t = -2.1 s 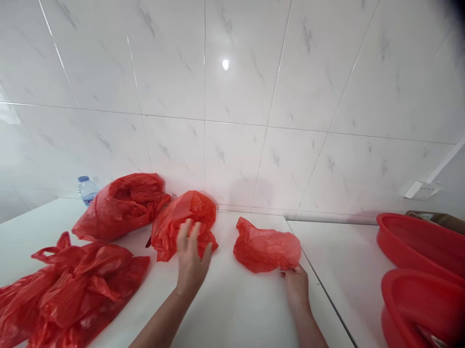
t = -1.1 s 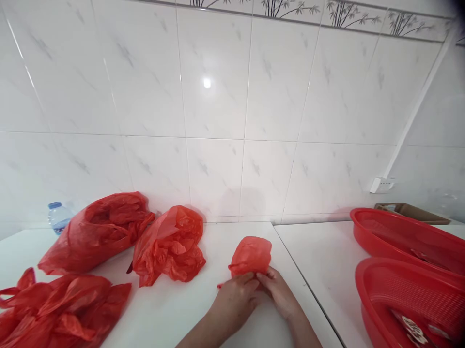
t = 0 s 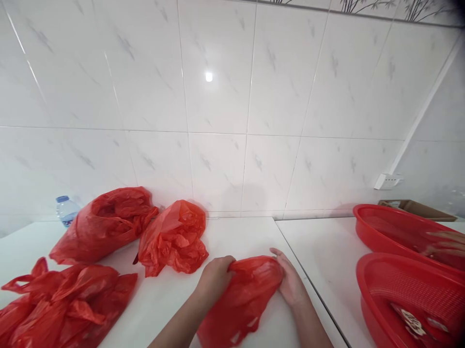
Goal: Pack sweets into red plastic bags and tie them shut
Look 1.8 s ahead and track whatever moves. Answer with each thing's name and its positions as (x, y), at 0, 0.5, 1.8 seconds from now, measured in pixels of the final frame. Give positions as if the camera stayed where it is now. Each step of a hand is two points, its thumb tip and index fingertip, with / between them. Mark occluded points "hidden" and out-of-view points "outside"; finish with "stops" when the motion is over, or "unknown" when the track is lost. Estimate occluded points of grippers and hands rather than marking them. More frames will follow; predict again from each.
red plastic bag: (241, 298) (234, 287) (265, 317)
left hand: (231, 272)/(237, 265) (224, 269)/(227, 270) (224, 292)/(232, 276)
right hand: (277, 255)/(270, 251) (246, 262)/(245, 270) (269, 295)/(264, 287)

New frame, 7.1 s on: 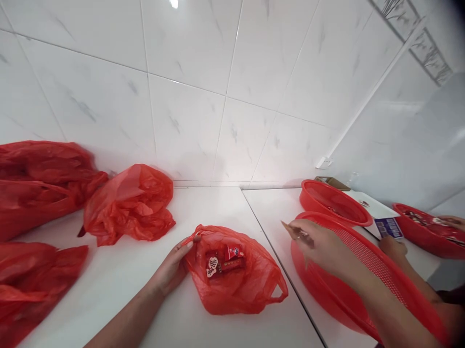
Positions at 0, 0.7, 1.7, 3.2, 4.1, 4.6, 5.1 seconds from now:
red plastic bag: (236, 276) (234, 277) (236, 276) (204, 267) (204, 266) (208, 264) (207, 260)
gold sweet packet: (298, 233) (222, 270) (222, 270) (200, 252) (205, 247) (198, 253) (197, 277)
left hand: (191, 243)/(201, 238) (193, 242)/(201, 237) (194, 243)/(202, 237) (170, 242)/(169, 234) (174, 241)/(173, 235) stops
right hand: (301, 238)/(294, 236) (302, 214)/(303, 219) (293, 228)/(289, 227) (210, 250)/(209, 253) (221, 247)/(214, 248) (220, 252)/(212, 252) (216, 258)/(206, 252)

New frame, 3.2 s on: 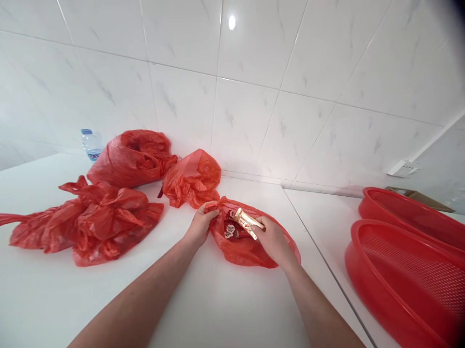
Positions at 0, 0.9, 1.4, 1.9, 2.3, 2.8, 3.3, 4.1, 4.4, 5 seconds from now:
gold sweet packet: (248, 222) (253, 220) (247, 222) (245, 242) stops
right hand: (256, 226)/(253, 230) (266, 228)/(258, 228) (264, 231)/(256, 230) (259, 237)/(250, 229) (260, 237)/(255, 233) (263, 230)/(256, 223) stops

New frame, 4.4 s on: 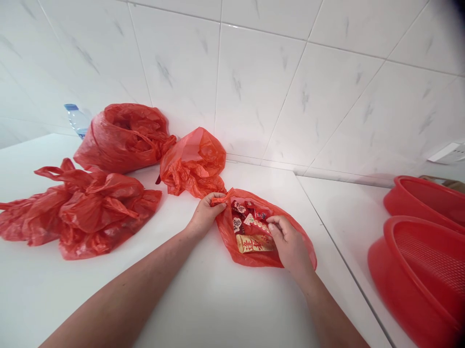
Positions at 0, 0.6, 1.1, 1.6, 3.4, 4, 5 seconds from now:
red plastic bag: (259, 233) (258, 233) (258, 233) (263, 230) (293, 234) (291, 260) (287, 254)
left hand: (229, 203)/(226, 199) (229, 203)/(226, 199) (228, 204)/(227, 199) (229, 204)/(227, 198) (260, 185)/(250, 189) (281, 153)/(273, 157) (279, 219)/(275, 220)
right hand: (272, 224)/(267, 225) (274, 222)/(268, 228) (280, 222)/(276, 216) (315, 226)/(316, 213) (339, 214)/(328, 204) (317, 214)/(306, 214) (377, 220)/(327, 208)

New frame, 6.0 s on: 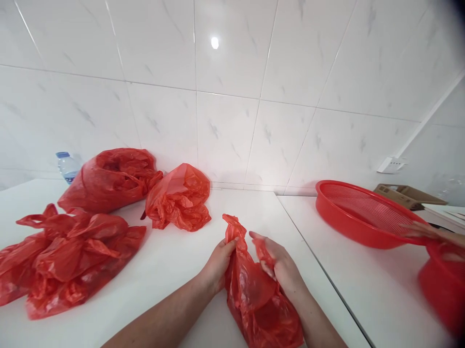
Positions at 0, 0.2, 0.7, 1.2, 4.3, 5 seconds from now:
red plastic bag: (260, 300) (256, 302) (260, 304) (259, 304) (76, 265) hidden
left hand: (244, 239)/(242, 245) (252, 251)/(251, 255) (257, 259)/(254, 239) (253, 254)/(248, 254) (121, 263)/(108, 247) (208, 230)/(209, 215)
right hand: (267, 238)/(252, 236) (250, 253)/(244, 236) (252, 246)/(251, 246) (272, 235)/(256, 250) unknown

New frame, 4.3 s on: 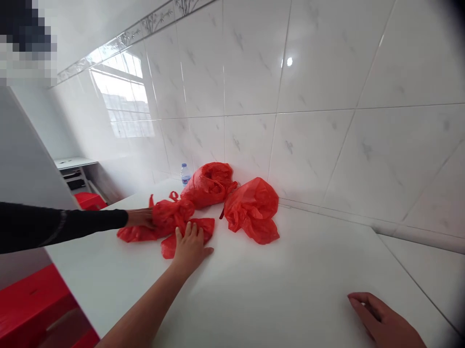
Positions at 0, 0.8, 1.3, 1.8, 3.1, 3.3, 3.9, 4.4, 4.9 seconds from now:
red plastic bag: (260, 228) (268, 230) (328, 260) (346, 278) (323, 252) (326, 256) (349, 273) (338, 271) (341, 276)
left hand: (209, 246)/(202, 231) (277, 246)/(278, 230) (320, 276)/(339, 281) (285, 255)/(295, 262) (303, 268)/(314, 276) (300, 268)/(314, 272) (301, 267)/(311, 270) (286, 252)/(287, 249) (303, 252)/(305, 260)

